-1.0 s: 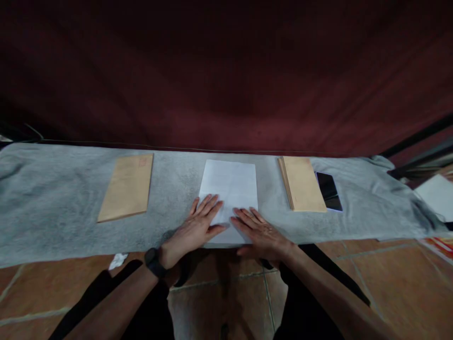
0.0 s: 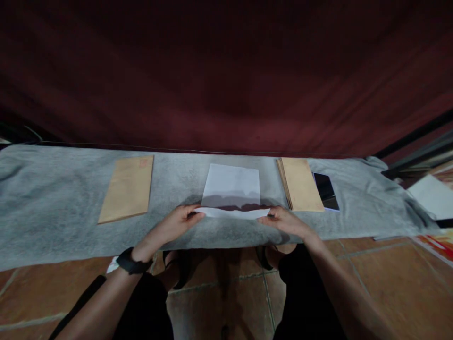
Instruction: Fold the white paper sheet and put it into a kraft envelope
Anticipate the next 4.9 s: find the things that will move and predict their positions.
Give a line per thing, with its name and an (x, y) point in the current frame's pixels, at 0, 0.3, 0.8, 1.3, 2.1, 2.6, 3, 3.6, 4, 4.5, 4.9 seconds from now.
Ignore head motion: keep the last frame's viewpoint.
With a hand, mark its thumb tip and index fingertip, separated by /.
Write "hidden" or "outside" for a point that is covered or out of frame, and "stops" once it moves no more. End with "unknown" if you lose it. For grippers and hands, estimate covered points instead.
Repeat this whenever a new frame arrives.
white paper sheet: (232, 195) (234, 193) (232, 192) stops
left hand: (204, 216)/(208, 217) (209, 211)/(211, 210) (209, 202)/(209, 202) (207, 192)/(203, 200) (206, 188)/(204, 183) (205, 189)/(206, 184) (211, 187)/(211, 181) (232, 190)/(228, 177) (218, 188)/(211, 175) (210, 190)/(205, 176) (210, 196)/(209, 181)
right hand: (259, 219)/(260, 226) (260, 214)/(272, 223) (258, 201)/(261, 209) (254, 191)/(256, 196) (256, 185)/(259, 184) (233, 192)/(234, 180) (231, 196)/(235, 182) (238, 194)/(237, 181) (250, 190)/(252, 179) (258, 190)/(261, 179) (239, 191)/(239, 179)

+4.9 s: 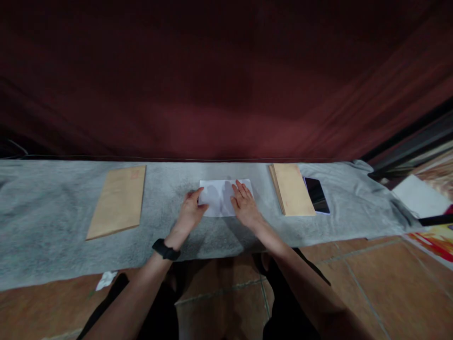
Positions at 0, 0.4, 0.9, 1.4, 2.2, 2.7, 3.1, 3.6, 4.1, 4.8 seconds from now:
white paper sheet: (224, 197) (224, 202) (225, 201) (225, 202) (225, 202) (225, 202) (225, 202) (225, 201) (228, 198) (222, 187)
left hand: (205, 205)/(203, 190) (202, 205)/(204, 194) (229, 200)/(223, 187) (218, 200)/(211, 186) (222, 205)/(220, 191) (218, 207)/(216, 193) (210, 205)/(205, 191) (208, 204)/(201, 191) (216, 206)/(209, 189) (215, 191)/(215, 187)
right hand: (233, 198)/(233, 186) (220, 204)/(221, 191) (227, 201)/(225, 188) (236, 197)/(236, 185) (235, 203)/(234, 190) (232, 206)/(233, 192) (241, 202)/(244, 189) (251, 197)/(252, 192) (246, 195)/(245, 196) (248, 187)/(244, 184)

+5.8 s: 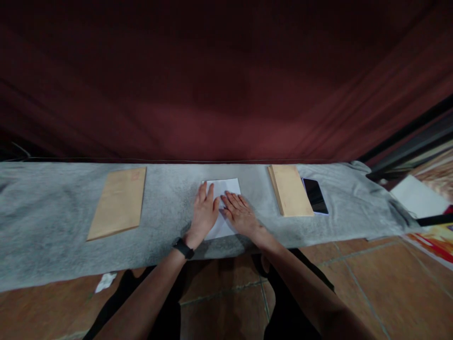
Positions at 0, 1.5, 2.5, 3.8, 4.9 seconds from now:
left hand: (218, 201)/(215, 187) (212, 208)/(206, 194) (236, 245)/(240, 228) (219, 201)/(214, 188) (225, 224)/(229, 206)
right hand: (225, 212)/(222, 198) (242, 201)/(242, 190) (217, 204)/(213, 196) (231, 199)/(233, 187) (226, 217)/(226, 201)

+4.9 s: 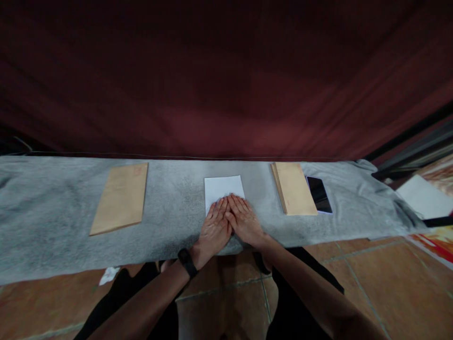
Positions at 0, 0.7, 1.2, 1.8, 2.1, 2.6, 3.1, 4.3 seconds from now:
left hand: (228, 221)/(232, 204) (222, 219)/(214, 200) (218, 218)/(209, 200) (229, 216)/(231, 201) (227, 207)/(229, 192) (223, 197)/(224, 184) (215, 194)/(211, 181) (215, 201)/(214, 195)
right hand: (228, 214)/(228, 199) (236, 212)/(239, 196) (242, 210)/(244, 195) (229, 206)/(228, 194) (227, 201)/(227, 190) (226, 192)/(227, 182) (231, 191)/(236, 179) (240, 189)/(243, 180)

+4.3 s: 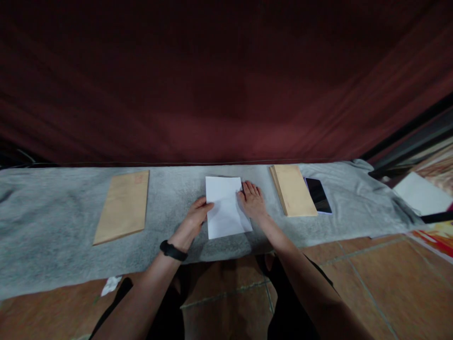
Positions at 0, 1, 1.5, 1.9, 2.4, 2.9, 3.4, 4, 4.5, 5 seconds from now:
white paper sheet: (226, 205) (222, 194) (225, 208) (223, 205) stops
left hand: (217, 206)/(215, 200) (196, 194)/(191, 191) (203, 206)/(200, 194) (200, 200)/(198, 186) (218, 200)/(216, 188) (229, 207)/(222, 193) (219, 205)/(213, 193) (219, 210)/(215, 196) (225, 219)/(224, 204) (215, 214)/(212, 200)
right hand: (241, 193)/(243, 184) (244, 195)/(242, 193) (248, 190)/(246, 183) (220, 213)/(220, 199) (227, 209)/(225, 196) (231, 206)/(229, 193) (239, 201)/(239, 189) (236, 198)/(236, 188) (221, 201)/(220, 191) (230, 200)/(229, 188)

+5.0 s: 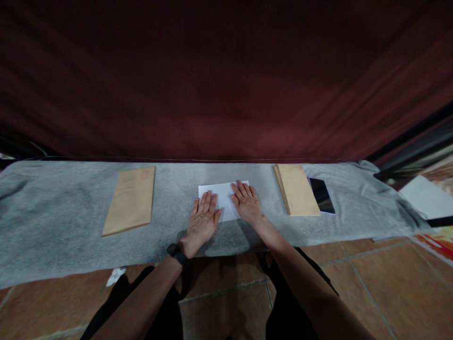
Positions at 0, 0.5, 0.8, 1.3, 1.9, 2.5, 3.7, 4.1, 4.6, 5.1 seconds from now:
white paper sheet: (226, 201) (225, 202) (225, 202) (225, 203) (222, 195) (241, 180) (225, 206) stops
left hand: (219, 211)/(215, 197) (209, 204)/(202, 191) (202, 197)/(198, 186) (204, 196)/(199, 190) (206, 194)/(202, 194) (214, 191)/(213, 186) (218, 211)/(213, 205) (214, 210)/(209, 204) (214, 207)/(207, 203) (233, 210)/(235, 198)
right hand: (233, 197)/(233, 185) (243, 198)/(245, 186) (247, 198)/(249, 186) (248, 197)/(250, 186) (231, 213)/(230, 191) (254, 183)/(249, 182) (228, 210)/(224, 198) (239, 200)/(232, 191) (244, 224)/(231, 210) (247, 226)/(229, 215)

